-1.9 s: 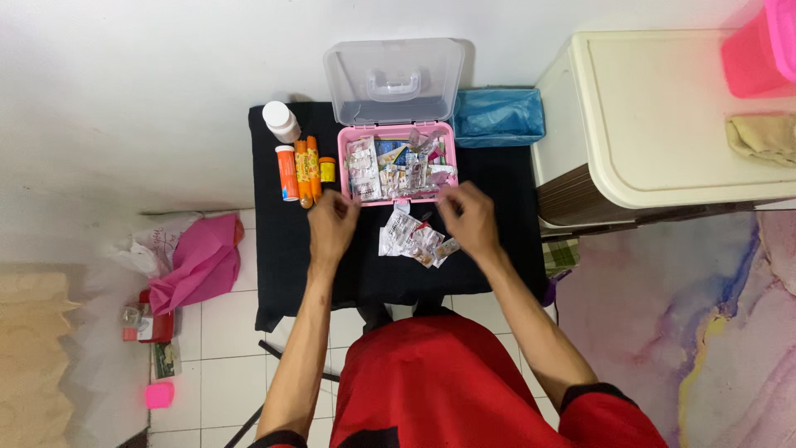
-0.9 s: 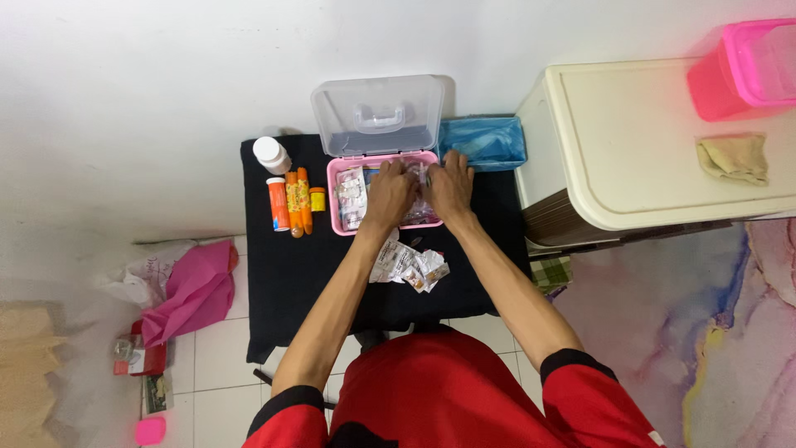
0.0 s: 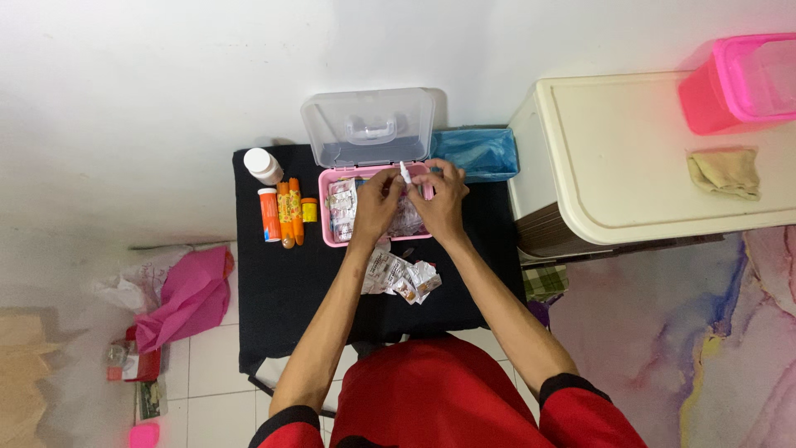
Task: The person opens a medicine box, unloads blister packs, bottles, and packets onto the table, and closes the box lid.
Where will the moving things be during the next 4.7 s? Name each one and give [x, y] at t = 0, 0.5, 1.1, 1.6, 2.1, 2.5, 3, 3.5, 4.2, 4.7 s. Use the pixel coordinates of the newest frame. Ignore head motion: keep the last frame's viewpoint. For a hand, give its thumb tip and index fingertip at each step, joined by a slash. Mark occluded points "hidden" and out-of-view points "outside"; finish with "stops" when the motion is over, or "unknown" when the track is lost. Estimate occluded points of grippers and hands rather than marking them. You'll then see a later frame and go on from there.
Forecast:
small white tube: [405, 173] [314, 202] [289, 208] [293, 212] stops
small green tube: [419, 201] [419, 201] [419, 201] [419, 201] [419, 201] [426, 183] [390, 191] [281, 206] [281, 216] [281, 216]
left hand: [401, 178]/[402, 171] [322, 210]/[322, 206] [295, 209]/[289, 214] [367, 200]/[363, 185] [409, 224]/[409, 194] [411, 223]/[410, 192] [388, 203]/[387, 194] [284, 211]/[278, 211] [356, 212]/[347, 204] [381, 222]/[371, 202]
right hand: [411, 190]/[417, 183] [348, 220]/[344, 212] [416, 200]/[415, 195] [424, 197]/[421, 186] [424, 205]/[421, 179] [427, 192]/[430, 172] [386, 195]/[399, 174] [375, 218]/[376, 209] [396, 225]/[373, 194] [390, 214]/[392, 206]

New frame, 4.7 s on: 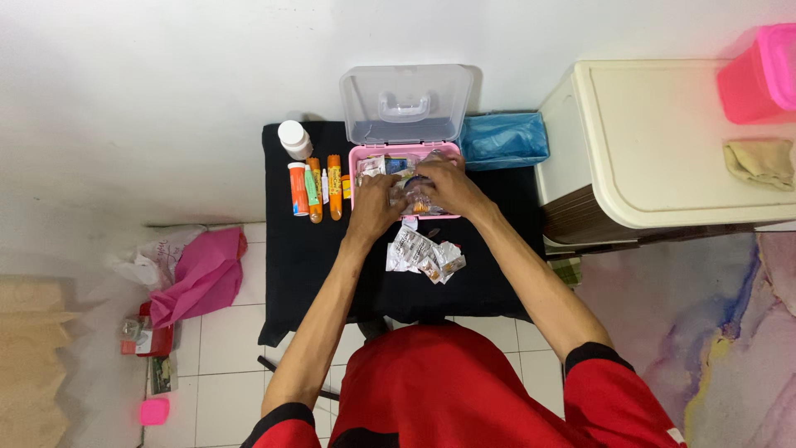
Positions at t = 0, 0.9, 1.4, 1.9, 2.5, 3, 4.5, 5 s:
small silver and magenta blister pack: hidden [436, 227] [425, 249] [433, 252] [453, 248] hidden hidden hidden
bunch of orange and silver blister packs: [408, 187] [415, 192] [417, 181] [419, 180] [421, 179] [430, 242] stops
bunch of blue and green medicine packets: [397, 165] [397, 165] [397, 165] [397, 165] [397, 165] [397, 165] [397, 165] [401, 184]
left hand: [408, 198]/[399, 179] [409, 197]/[403, 184] [407, 191]/[397, 182] [407, 188]/[398, 181] [410, 190]/[406, 180] [420, 242]/[413, 226] [379, 204]/[374, 192] [383, 206]/[376, 191]
right hand: [417, 192]/[419, 184] [437, 231]/[432, 221] [429, 260]/[422, 240] [432, 267]/[425, 241] [430, 191]/[440, 152] [439, 242]/[447, 224] [401, 188]/[399, 162] [398, 204]/[406, 167]

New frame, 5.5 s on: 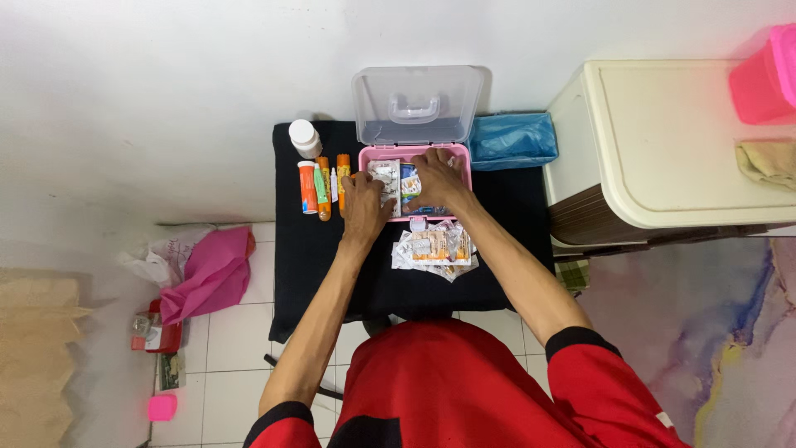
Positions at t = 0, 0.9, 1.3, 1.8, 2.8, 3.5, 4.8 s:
bunch of blue and green medicine packets: [412, 182] [436, 131] [425, 146] [379, 233] [369, 259] stops
bunch of silver and blue medicine strips: [384, 180] [384, 180] [384, 180] [384, 180] [384, 180] [382, 183] [399, 159]
left hand: [393, 204]/[383, 188] [406, 193]/[387, 171] [421, 167]/[417, 152] [378, 228]/[380, 214] [372, 208]/[366, 203] [361, 187]/[364, 170] [399, 168]/[397, 158]
right hand: [409, 214]/[414, 162] [432, 148]/[444, 130] [421, 163]/[432, 147] [416, 204]/[419, 197] [416, 203]/[416, 191] [391, 188]/[403, 161] [425, 163]/[428, 152]

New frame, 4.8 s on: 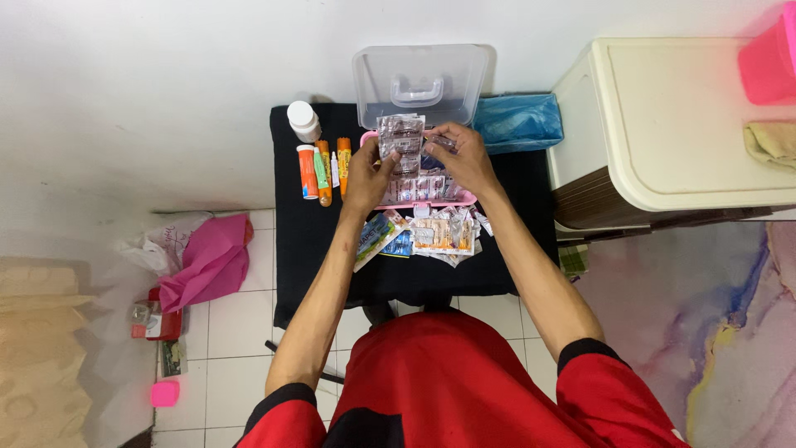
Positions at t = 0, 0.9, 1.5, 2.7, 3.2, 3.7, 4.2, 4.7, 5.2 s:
bunch of silver and blue medicine strips: [402, 143] [399, 171] [374, 230] [395, 236] stops
bunch of long silver blister packs: [415, 188] [415, 188] [415, 188] [415, 188] [415, 188] [415, 188] [415, 188] [397, 189] [402, 146]
left hand: [400, 153]/[397, 143] [397, 186]/[365, 151] [354, 216]/[341, 190] [362, 198]/[352, 186] [364, 178]/[362, 169] [361, 152]/[360, 159] [360, 154]/[358, 155] [358, 159]/[356, 136] [349, 171]/[344, 146]
right hand: [426, 148]/[429, 137] [408, 167]/[421, 153] [373, 230]/[365, 205] [453, 192]/[459, 181] [470, 168]/[473, 166] [471, 160]/[473, 156] [414, 183]/[404, 158] [416, 197]/[402, 174] [413, 168]/[411, 151]

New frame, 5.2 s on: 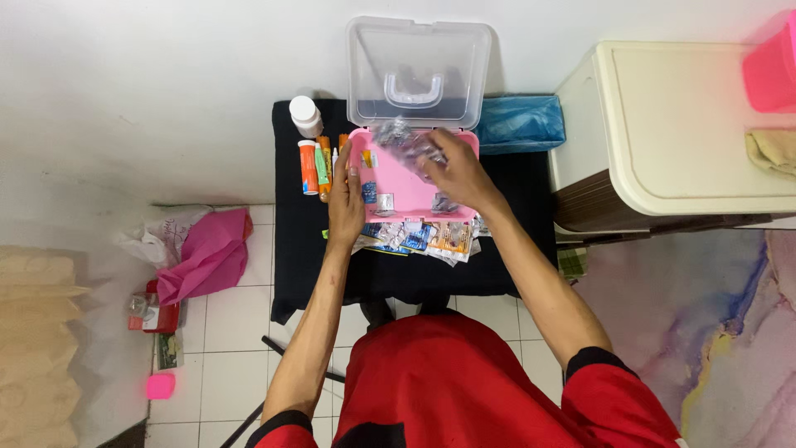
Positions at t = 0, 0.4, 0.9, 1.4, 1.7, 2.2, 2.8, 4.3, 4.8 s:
bunch of long silver blister packs: [409, 144] [495, 135] [492, 199] [503, 204] stops
small silver foil pill strip: [445, 200] [445, 200] [445, 200] [445, 200] [438, 200] [480, 156] [494, 189] hidden hidden
small red and silver pill packets: [458, 160] [458, 160] [458, 160] [458, 160] [458, 160] [458, 160] [458, 160] [437, 212] [492, 202]
right hand: [419, 167]/[417, 149] [489, 135]/[488, 125] [484, 200]/[487, 182] [443, 189]/[421, 169] [446, 210]/[423, 203] [468, 174]/[471, 160] [479, 195]/[486, 176] [442, 219]/[438, 214] [479, 203]/[478, 196]

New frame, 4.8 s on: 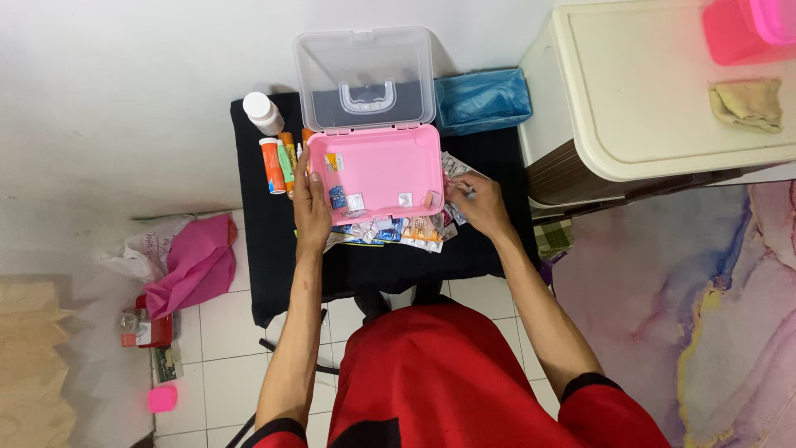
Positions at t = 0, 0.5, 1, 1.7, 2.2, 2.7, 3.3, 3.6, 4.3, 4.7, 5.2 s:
pink medicine box with clear lid: [374, 173] [380, 172] [384, 171] [380, 171] [376, 171] [377, 172] [370, 174] [371, 172] [366, 171] [354, 172] [348, 174]
small blue pill packet: [337, 197] [337, 197] [341, 208] [392, 208] [459, 179] hidden hidden hidden hidden hidden hidden
small yellow and silver pill packet: [333, 162] [333, 162] [355, 176] [383, 195] [387, 197] [399, 199] [411, 202] [455, 170] hidden hidden hidden
small silver single-pill packet: [356, 202] [356, 202] [356, 202] [356, 202] [356, 202] [356, 202] [356, 202] [356, 202] [415, 194] [408, 204] [435, 187]
left hand: [317, 173]/[310, 147] [318, 173]/[309, 147] [317, 173]/[316, 148] [318, 174]/[316, 148] [316, 174]/[312, 148] [315, 174]/[310, 149] [312, 176]/[308, 152] [311, 176]/[308, 152] [305, 173]/[301, 148] [290, 179]/[283, 155] [281, 187]/[272, 162]
right hand: [450, 187]/[450, 181] [394, 195]/[381, 183] [354, 213]/[346, 205] [391, 223]/[383, 213] [456, 180]/[455, 164] [402, 237]/[382, 202] [412, 218]/[406, 212] [455, 170]/[456, 160] [428, 213]/[403, 192] [412, 216]/[402, 207] [430, 190]/[422, 182]

